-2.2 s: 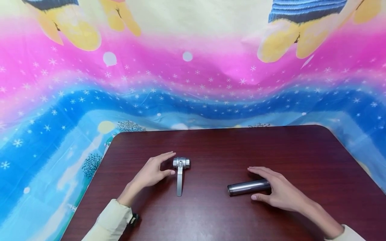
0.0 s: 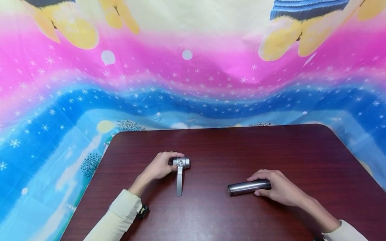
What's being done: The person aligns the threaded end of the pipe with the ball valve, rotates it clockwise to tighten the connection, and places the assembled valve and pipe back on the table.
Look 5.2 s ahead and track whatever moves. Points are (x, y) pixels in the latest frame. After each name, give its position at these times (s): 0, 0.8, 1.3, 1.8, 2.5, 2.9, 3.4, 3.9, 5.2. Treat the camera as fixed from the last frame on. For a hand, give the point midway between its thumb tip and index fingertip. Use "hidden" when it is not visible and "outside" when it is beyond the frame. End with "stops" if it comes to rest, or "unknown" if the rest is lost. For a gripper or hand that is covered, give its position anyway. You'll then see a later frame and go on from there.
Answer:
metal ball valve with lever handle: (181, 167) (180, 168) (182, 165) (184, 164) (188, 164) (191, 165) (196, 164) stops
threaded steel pipe: (250, 187) (250, 186) (248, 179) (247, 174) (245, 166) (242, 163) (241, 161) (235, 158) (232, 159)
left hand: (182, 162) (181, 163) (184, 161) (186, 160) (190, 160) (193, 161) (198, 160) stops
right hand: (254, 188) (254, 187) (251, 180) (252, 174) (249, 165) (248, 162) (246, 160) (240, 157) (237, 156)

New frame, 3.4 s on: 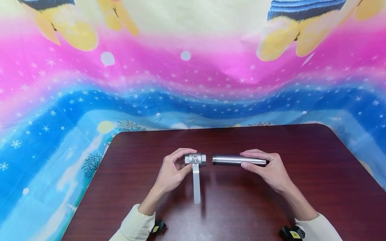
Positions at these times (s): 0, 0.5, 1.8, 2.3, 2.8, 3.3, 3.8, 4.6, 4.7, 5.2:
threaded steel pipe: (239, 161) (234, 158) (231, 159) (230, 157) stops
right hand: (245, 160) (239, 157) (236, 156) (239, 158) (239, 154) (238, 153) (237, 160) stops

